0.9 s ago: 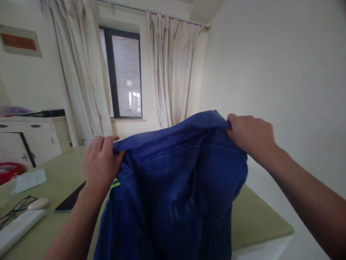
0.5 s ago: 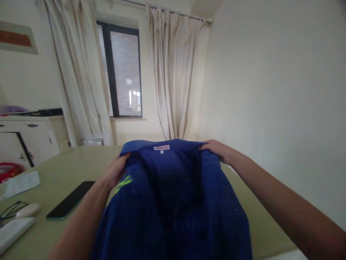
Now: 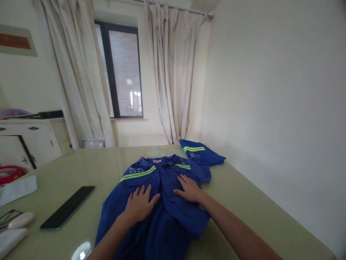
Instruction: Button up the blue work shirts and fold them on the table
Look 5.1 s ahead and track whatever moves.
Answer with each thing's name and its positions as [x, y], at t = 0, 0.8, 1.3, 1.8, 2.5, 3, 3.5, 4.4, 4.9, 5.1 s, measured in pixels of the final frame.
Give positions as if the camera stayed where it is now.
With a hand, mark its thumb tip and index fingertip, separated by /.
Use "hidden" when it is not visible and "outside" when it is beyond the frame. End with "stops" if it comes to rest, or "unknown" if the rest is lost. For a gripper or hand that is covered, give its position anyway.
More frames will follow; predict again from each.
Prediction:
blue work shirt with neon stripes: [159, 202] [156, 182] [154, 182] [154, 187] [153, 196] [162, 215] [159, 192] [157, 176] [156, 179] [156, 178]
left hand: [156, 195]/[149, 185] [154, 174]/[152, 168] [163, 191]/[164, 186] [158, 207]/[161, 210] [160, 240]/[165, 244] [156, 216]/[154, 199] [155, 196]/[156, 180] [136, 189]/[128, 188] [140, 181]/[142, 178] [147, 189]/[152, 184]
right hand: [174, 191]/[177, 178] [164, 178]/[168, 168] [172, 167]/[173, 168] [175, 192]/[180, 189] [192, 179]/[194, 184] [208, 172]/[203, 175] [162, 215]/[165, 194] [165, 173]/[166, 170] [151, 202]/[154, 195] [157, 197]/[156, 199]

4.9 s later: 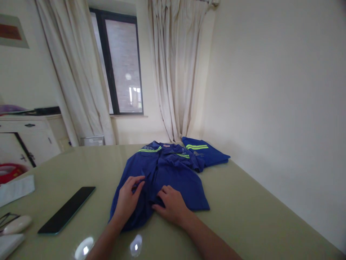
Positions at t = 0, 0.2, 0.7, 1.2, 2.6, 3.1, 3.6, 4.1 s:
left hand: [143, 182]/[145, 179] [150, 190]/[155, 184] [153, 194]/[158, 192] [155, 197]/[164, 195] [153, 199]/[159, 192] [158, 197]/[163, 193] [159, 195]/[160, 194] [158, 191]/[155, 191]
right hand: [154, 204]/[158, 196] [161, 198]/[159, 200] [160, 200]/[161, 201] [173, 180]/[171, 184] [161, 200]/[154, 197] [161, 198]/[160, 197] [160, 200]/[159, 198] [158, 200]/[154, 201]

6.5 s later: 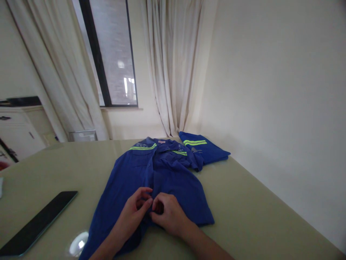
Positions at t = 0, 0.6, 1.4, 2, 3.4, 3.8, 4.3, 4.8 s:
blue work shirt with neon stripes: [152, 183] [152, 184] [151, 184] [152, 184] [152, 185] [153, 185] [153, 190] [153, 193]
left hand: [152, 199]/[152, 192] [153, 207]/[154, 195] [153, 202]/[153, 192] [155, 208]/[157, 197] [153, 199]/[149, 196] [151, 207]/[153, 194] [146, 237]/[151, 226] [152, 204]/[156, 200]
right hand: [153, 216]/[153, 212] [153, 208]/[154, 206] [157, 205]/[154, 202] [160, 208]/[156, 205] [157, 202]/[154, 200] [156, 206]/[155, 202] [157, 200]/[162, 208] [161, 201]/[157, 197]

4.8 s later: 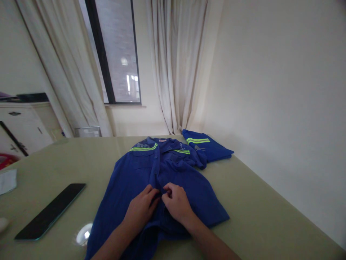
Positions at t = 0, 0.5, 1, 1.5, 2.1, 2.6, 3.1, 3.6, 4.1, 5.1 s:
blue work shirt with neon stripes: [158, 188] [158, 189] [158, 190] [157, 190] [157, 189] [158, 201] [161, 198] stops
left hand: [157, 197]/[161, 194] [155, 197]/[157, 198] [157, 194]/[158, 194] [159, 192]/[157, 194] [151, 190]/[155, 187] [139, 215]/[147, 198] [159, 183]/[160, 186] [158, 188]/[158, 189] [159, 185]/[161, 186] [160, 186]/[161, 188]
right hand: [165, 195]/[161, 192] [161, 196]/[160, 194] [162, 193]/[158, 193] [162, 192]/[158, 194] [166, 192]/[158, 188] [160, 195]/[166, 195] [163, 190]/[163, 184] [170, 185]/[168, 185] [162, 183]/[162, 181] [164, 182]/[166, 183]

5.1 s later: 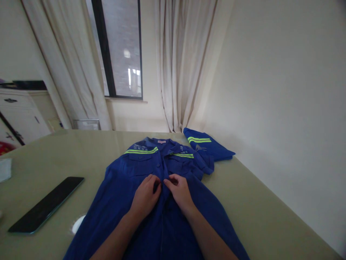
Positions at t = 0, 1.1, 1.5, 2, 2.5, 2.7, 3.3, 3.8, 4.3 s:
blue work shirt with neon stripes: [162, 194] [161, 195] [161, 195] [161, 195] [161, 196] [161, 195] [161, 196] [160, 200] [157, 210]
left hand: [160, 184]/[161, 186] [158, 183]/[162, 184] [158, 182]/[162, 183] [160, 182]/[162, 181] [160, 186]/[164, 185] [160, 186]/[163, 186] [158, 185]/[161, 185] [156, 184]/[159, 174] [155, 199]/[158, 193]
right hand: [165, 180]/[166, 181] [165, 180]/[162, 186] [165, 185]/[162, 183] [164, 186]/[162, 185] [164, 183]/[163, 184] [164, 183]/[163, 184] [162, 184]/[162, 185] [161, 182]/[157, 182] [162, 185]/[162, 185]

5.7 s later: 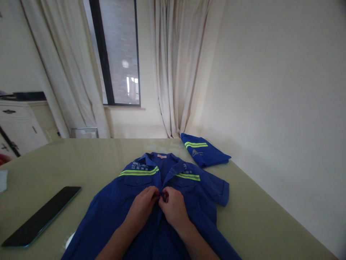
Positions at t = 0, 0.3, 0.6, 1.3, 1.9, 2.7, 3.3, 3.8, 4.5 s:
blue work shirt with neon stripes: [159, 211] [159, 211] [160, 211] [159, 211] [158, 213] [154, 220] [153, 218] [152, 220] [153, 221]
left hand: [155, 196]/[159, 198] [155, 195]/[160, 196] [155, 195]/[161, 194] [158, 192]/[158, 188] [155, 195]/[159, 196] [153, 187]/[154, 186] [153, 186]/[154, 187] [153, 187]/[155, 186] [154, 190]/[159, 188]
right hand: [162, 199]/[160, 198] [160, 196]/[159, 199] [159, 195]/[159, 197] [161, 195]/[158, 195] [162, 191]/[159, 194] [161, 186]/[159, 179] [158, 183]/[154, 184] [157, 187]/[153, 185] [158, 186]/[156, 188]

